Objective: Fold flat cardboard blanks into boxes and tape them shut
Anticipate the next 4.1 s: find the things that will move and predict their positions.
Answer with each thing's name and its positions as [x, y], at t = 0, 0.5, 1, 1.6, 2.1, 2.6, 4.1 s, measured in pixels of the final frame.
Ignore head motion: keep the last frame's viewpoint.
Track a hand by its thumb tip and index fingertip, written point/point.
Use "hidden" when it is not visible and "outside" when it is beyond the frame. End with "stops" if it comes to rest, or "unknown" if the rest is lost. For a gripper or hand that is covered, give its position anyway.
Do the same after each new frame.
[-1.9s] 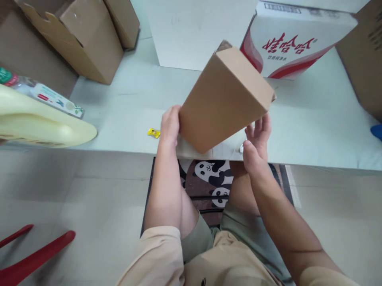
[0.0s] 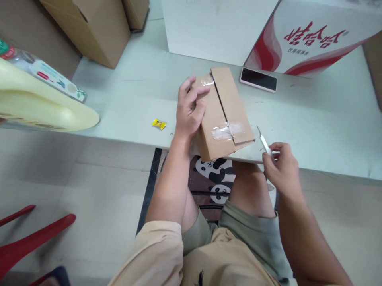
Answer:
small brown cardboard box: [222, 114] [222, 113] [222, 114] [224, 115] [224, 115] [220, 112] [209, 110]
white utility knife: [266, 145] [306, 183] [277, 167] [266, 171] [261, 179] [266, 152] [276, 134]
left hand: [205, 98]/[207, 92] [205, 100]/[208, 91] [207, 98]/[209, 91] [208, 98]/[211, 93] [207, 98]/[210, 92] [201, 98]/[203, 91] [191, 98]/[194, 85]
right hand: [264, 153]/[267, 149] [288, 172]/[280, 153] [253, 157]/[249, 147] [248, 156]/[242, 147] [244, 169]/[240, 158] [257, 151]/[263, 138] [239, 151]/[245, 136]

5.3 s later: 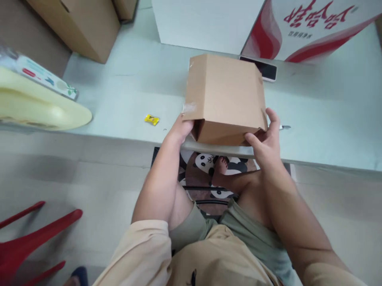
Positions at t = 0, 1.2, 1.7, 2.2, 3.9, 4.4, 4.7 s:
small brown cardboard box: [226, 99] [265, 106] [236, 106] [216, 107] hidden [357, 52] [357, 52]
white utility knife: [282, 127] [282, 127] [282, 127] [282, 127] [282, 127] [260, 128] [244, 116]
right hand: [245, 131]/[267, 106] [303, 123]/[286, 113] [282, 110]/[277, 110] [286, 111]/[256, 117] unknown

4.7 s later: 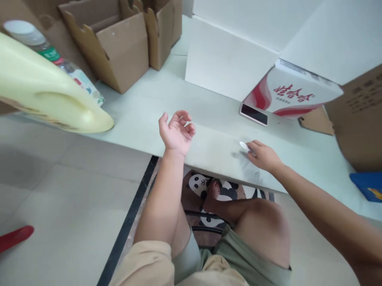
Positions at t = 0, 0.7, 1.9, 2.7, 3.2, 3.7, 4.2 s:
white utility knife: [245, 148] [116, 48] hidden [274, 169] [275, 177] [274, 179] [280, 178]
small brown cardboard box: [112, 45] [114, 52] [237, 142] [220, 144] [220, 149] [223, 152] [224, 152]
left hand: [162, 110]/[182, 113] [122, 118]/[132, 114] [198, 109]/[206, 106] [225, 115]/[208, 122] [226, 120]/[213, 116] [221, 124]/[221, 120] [218, 124]/[219, 121]
right hand: [248, 151]/[243, 148] [119, 66]/[97, 33] unknown

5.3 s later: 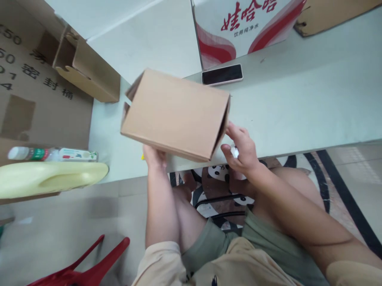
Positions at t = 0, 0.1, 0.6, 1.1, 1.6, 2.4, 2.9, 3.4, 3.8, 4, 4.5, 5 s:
white utility knife: [235, 152] [231, 152] [243, 148] [231, 156] [270, 169] [233, 173] [231, 169] [227, 168] [230, 170] [238, 173] [298, 169] [239, 140]
small brown cardboard box: [176, 114] [177, 103] [206, 111] [187, 130] [196, 124] [197, 124] [197, 123] [197, 123] [197, 123] [197, 122] [196, 123] [187, 128]
left hand: [153, 130]/[158, 124] [157, 129]/[164, 125] [193, 138]/[197, 150] [176, 139]/[185, 126] [193, 137]/[193, 118] [193, 141]/[182, 121] [193, 142]/[184, 124] [193, 140]/[190, 128] [193, 141]/[190, 127] [192, 142]/[189, 128] [190, 143]/[188, 129] [177, 146]/[174, 135]
right hand: [221, 148]/[226, 118] [219, 147]/[220, 119] [229, 143]/[220, 124] [214, 156]/[202, 142] [264, 182]/[236, 152] [222, 180]/[216, 187] [217, 174]/[215, 185] [212, 171]/[213, 183] [217, 176]/[216, 185] [220, 176]/[220, 186] [282, 159]/[271, 168] [230, 133]/[222, 131]

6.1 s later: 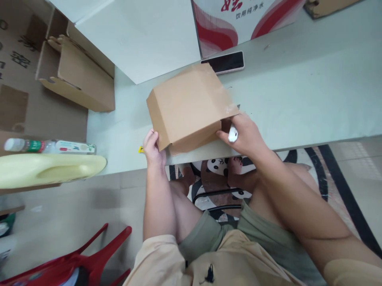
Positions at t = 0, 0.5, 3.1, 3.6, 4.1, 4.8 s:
white utility knife: [233, 133] [232, 134] [278, 128] [263, 168] [263, 115] [281, 118]
small brown cardboard box: [191, 107] [193, 104] [185, 130] [203, 162] [211, 153] [181, 117]
right hand: [218, 132]/[220, 122] [221, 131]/[220, 124] [263, 113]/[250, 131] [226, 138]/[226, 133] [235, 124]/[238, 116] [266, 105]/[259, 111]

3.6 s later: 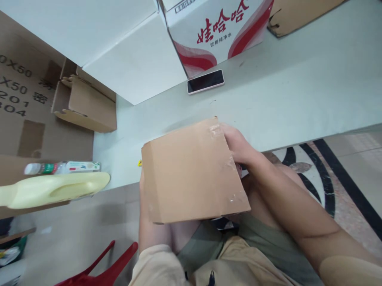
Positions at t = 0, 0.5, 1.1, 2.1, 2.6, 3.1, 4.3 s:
white utility knife: [244, 172] [235, 126] [251, 127] [254, 159] [266, 136] [273, 122] [275, 136]
small brown cardboard box: [192, 171] [199, 162] [175, 130] [223, 109] [255, 67] [298, 11] [298, 11]
right hand: [210, 147]/[210, 143] [212, 136]/[217, 128] [236, 117]/[233, 122] [243, 137]/[249, 135] unknown

